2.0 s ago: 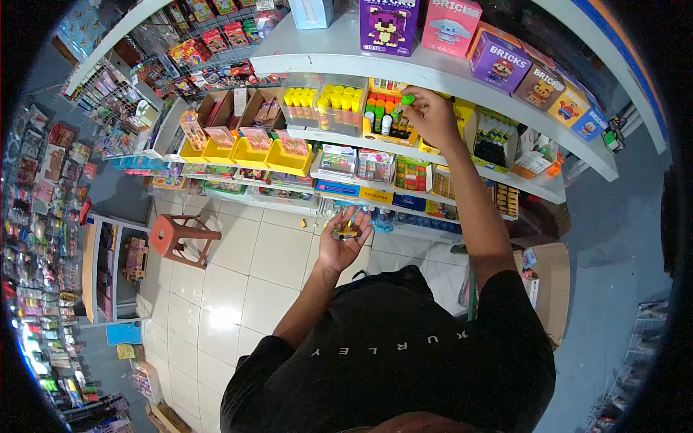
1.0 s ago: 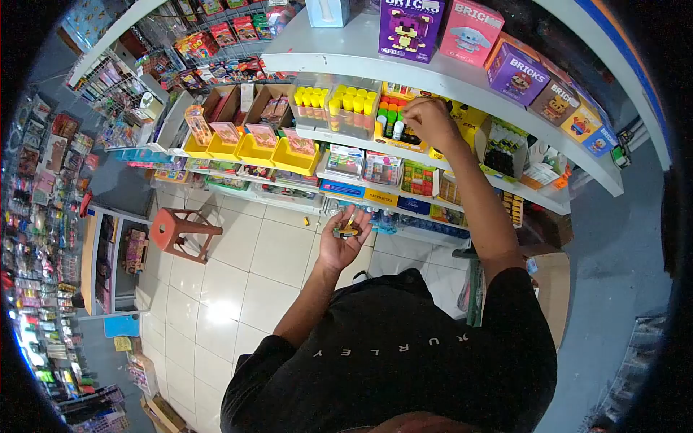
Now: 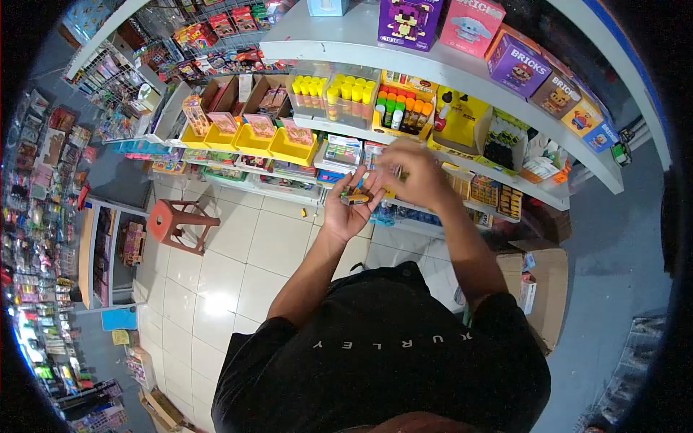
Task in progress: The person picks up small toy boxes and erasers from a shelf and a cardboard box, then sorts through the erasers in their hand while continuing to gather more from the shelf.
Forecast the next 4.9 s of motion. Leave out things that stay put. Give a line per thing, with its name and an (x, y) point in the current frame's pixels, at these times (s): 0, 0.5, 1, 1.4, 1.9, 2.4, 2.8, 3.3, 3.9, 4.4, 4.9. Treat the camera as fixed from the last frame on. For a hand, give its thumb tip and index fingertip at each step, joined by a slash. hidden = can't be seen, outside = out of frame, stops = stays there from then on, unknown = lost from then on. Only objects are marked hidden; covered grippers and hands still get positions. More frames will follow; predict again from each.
yellow and black eraser: (358, 198) (379, 218) (468, 238) (491, 245) hidden hidden hidden hidden hidden hidden hidden
orange-yellow eraser: (363, 192) (395, 209) (419, 223) (443, 220) (453, 238) (461, 242) (498, 222) (524, 235) (471, 218) hidden hidden
green eraser: (346, 199) (384, 210) (414, 218) (438, 214) (449, 234) (458, 239) (494, 219) (516, 230) (445, 247) (406, 282) (415, 241)
left hand: (347, 174)/(364, 166) (378, 192)/(393, 186) (420, 205)/(430, 204) (441, 202)/(451, 199) (448, 222)/(455, 216) (457, 226)/(464, 219) (498, 205)/(502, 202) (523, 221)/(527, 221) (452, 238)/(455, 232) (406, 268)/(412, 257) (415, 222)/(426, 214)
right hand: (383, 175)/(382, 164) (384, 226)/(380, 208) (465, 245)/(472, 240) (490, 247)/(492, 247) (530, 198)/(533, 195) (522, 192)/(529, 191) (521, 220)/(521, 220) (533, 244)/(535, 236) (469, 223)/(469, 223) (449, 170)/(450, 160) (457, 189)/(460, 187)

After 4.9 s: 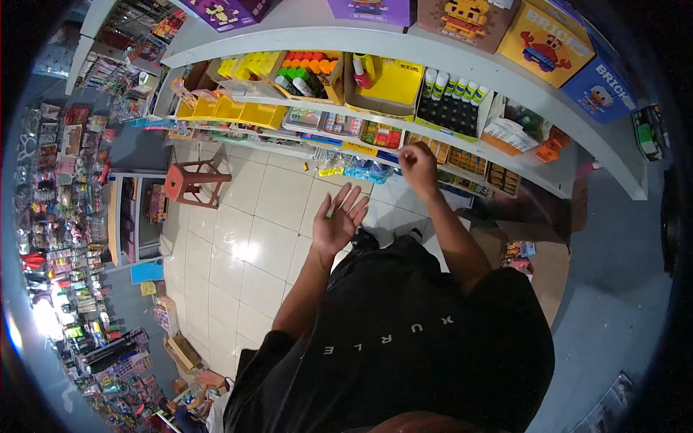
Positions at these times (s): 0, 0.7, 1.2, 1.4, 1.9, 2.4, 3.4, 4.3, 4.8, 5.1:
green eraser: (329, 214) (388, 216) (349, 145) (342, 125) hidden hidden hidden hidden hidden hidden
left hand: (328, 194)/(350, 185) (371, 186)/(395, 197) (294, 204)/(315, 202) (274, 216)/(292, 212) (255, 215)/(271, 211) (254, 214)/(269, 211) (360, 182)/(372, 185) (461, 242)/(459, 247) stops
right hand: (401, 155)/(403, 153) (387, 222)/(393, 215) (347, 146)/(348, 143) (343, 128)/(342, 123) (347, 121)/(345, 106) (337, 126)/(338, 119) (419, 258)/(422, 254) (514, 278)/(525, 272) (505, 270)/(518, 264) (505, 267)/(522, 259)

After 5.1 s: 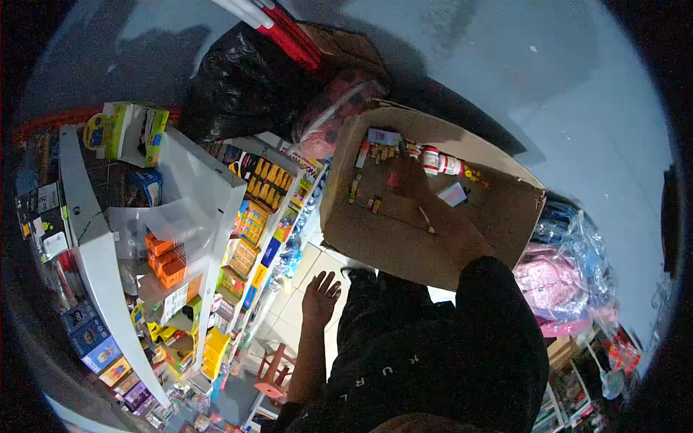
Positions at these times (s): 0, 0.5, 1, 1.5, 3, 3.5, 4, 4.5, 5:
small light blue toy box: (383, 137) (382, 135) (386, 237) (354, 256) (293, 339) (275, 361) (258, 394) (257, 405) (255, 401)
small pink Bricks box: (395, 179) (391, 166) (412, 259) (424, 251) (311, 321) (286, 347) (260, 383) (257, 394) (256, 389)
tall white mini fan box: (452, 195) (452, 195) (452, 195) (452, 195) (419, 199) (293, 296) (208, 424) outside outside
left hand: (314, 279)/(324, 272) (314, 286)/(325, 278) (361, 280)/(340, 257) (355, 266)/(347, 247) (281, 346)/(292, 318) (268, 367)/(271, 343) (255, 397)/(251, 382) (256, 406)/(250, 394) (255, 401)/(249, 389)
right hand: (397, 184)/(394, 154) (397, 176)/(389, 145) (402, 273)/(387, 239) (416, 275)/(428, 230) (423, 189)/(424, 170) (292, 286)/(278, 271) (197, 418)/(177, 406) outside (159, 429)/outside

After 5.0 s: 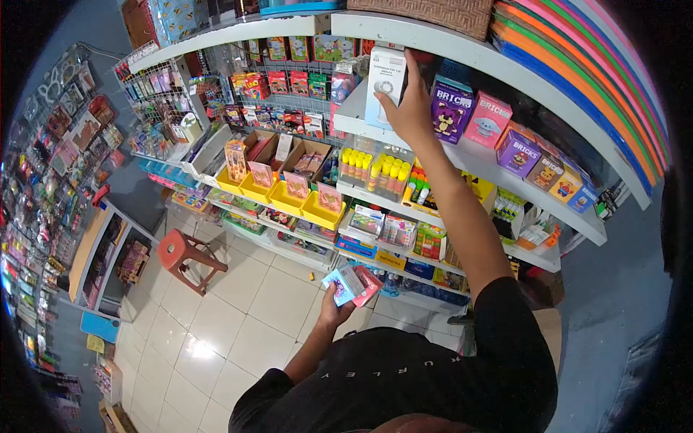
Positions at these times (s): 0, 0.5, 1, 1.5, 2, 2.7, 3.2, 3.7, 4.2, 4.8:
small light blue toy box: (343, 285) (323, 280) (340, 244) (441, 242) (581, 236) (600, 199) (612, 206) (612, 206) (598, 198) (603, 215)
small pink Bricks box: (367, 286) (347, 280) (364, 234) (406, 254) (452, 247) (482, 267) (530, 258) (560, 257) (524, 275) (517, 277)
left hand: (331, 281)/(350, 272) (311, 278)/(332, 268) (329, 250)/(335, 231) (402, 257)/(403, 232) (451, 259)/(442, 235) (478, 267)/(475, 245) (520, 265)/(518, 227) (542, 272)/(545, 241) (529, 267)/(528, 253) (522, 272)/(518, 261)
right hand: (380, 93)/(406, 54) (376, 109)/(403, 76) (368, 211)/(376, 187) (432, 257)/(436, 237) (575, 243)/(588, 235) (599, 204)/(606, 190) (540, 280)/(549, 253) (565, 271)/(572, 245) (600, 204)/(612, 185) (602, 228)/(614, 213)

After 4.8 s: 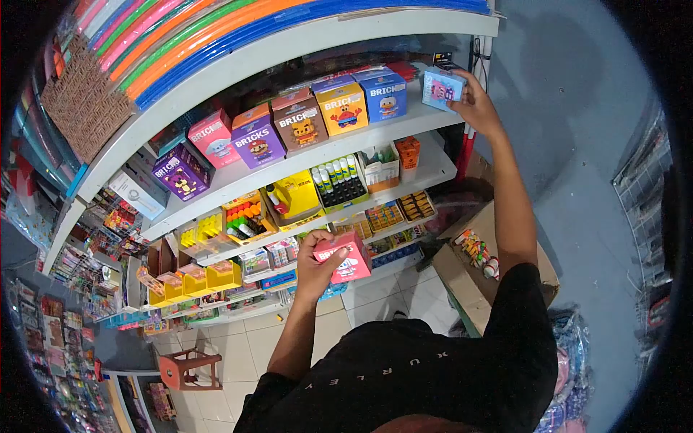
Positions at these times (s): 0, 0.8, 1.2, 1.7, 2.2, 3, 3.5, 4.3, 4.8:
small light blue toy box: (442, 89) (415, 82) stops
small pink Bricks box: (343, 258) (341, 261) (339, 261) (348, 236) (315, 214) (222, 175) (216, 170) (220, 164) (220, 164)
left hand: (345, 249)/(333, 241) (342, 254)/(330, 244) (341, 254)/(328, 244) (355, 237)/(334, 211) (315, 237)/(292, 206) (212, 188)/(197, 185) (213, 191)/(199, 187) (252, 236)/(241, 223) (356, 335)/(361, 323)
right hand: (452, 103)/(456, 74) (433, 90)/(425, 64) (427, 82)/(420, 59) (358, 250)/(350, 214) (323, 230)/(318, 188) (317, 224)/(312, 188) (237, 218)/(232, 171) (270, 258)/(267, 233) (374, 326)/(379, 317)

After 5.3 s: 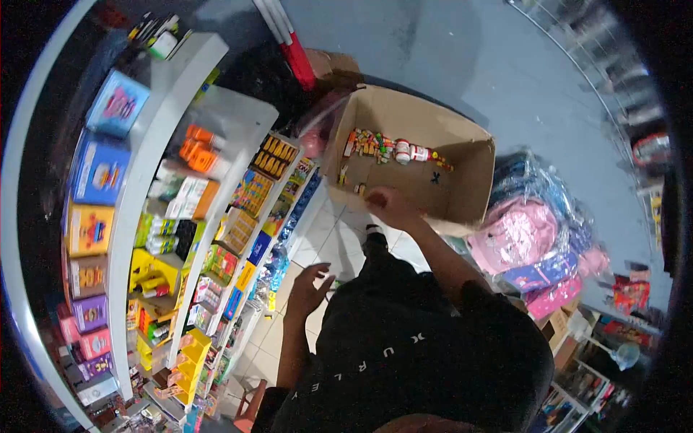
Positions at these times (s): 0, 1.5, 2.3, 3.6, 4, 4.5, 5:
handful of assorted erasers: (370, 144) (367, 143) (398, 153) (262, 349) (258, 349) (251, 321) (251, 303)
yellow and black eraser: hidden hidden hidden (269, 342) (266, 342) (264, 321) (282, 183)
left hand: (333, 279)/(327, 265) (355, 256)/(348, 255) (356, 223)/(352, 218) (250, 335)/(252, 331) (239, 339)/(243, 337) (233, 311)/(237, 310) (236, 299)/(239, 296)
right hand: (365, 211)/(365, 201) (361, 154)/(359, 136) (382, 154)/(386, 148) (271, 360)/(255, 345) (274, 351)/(259, 341) (268, 323)/(264, 316) (283, 184)/(282, 179)

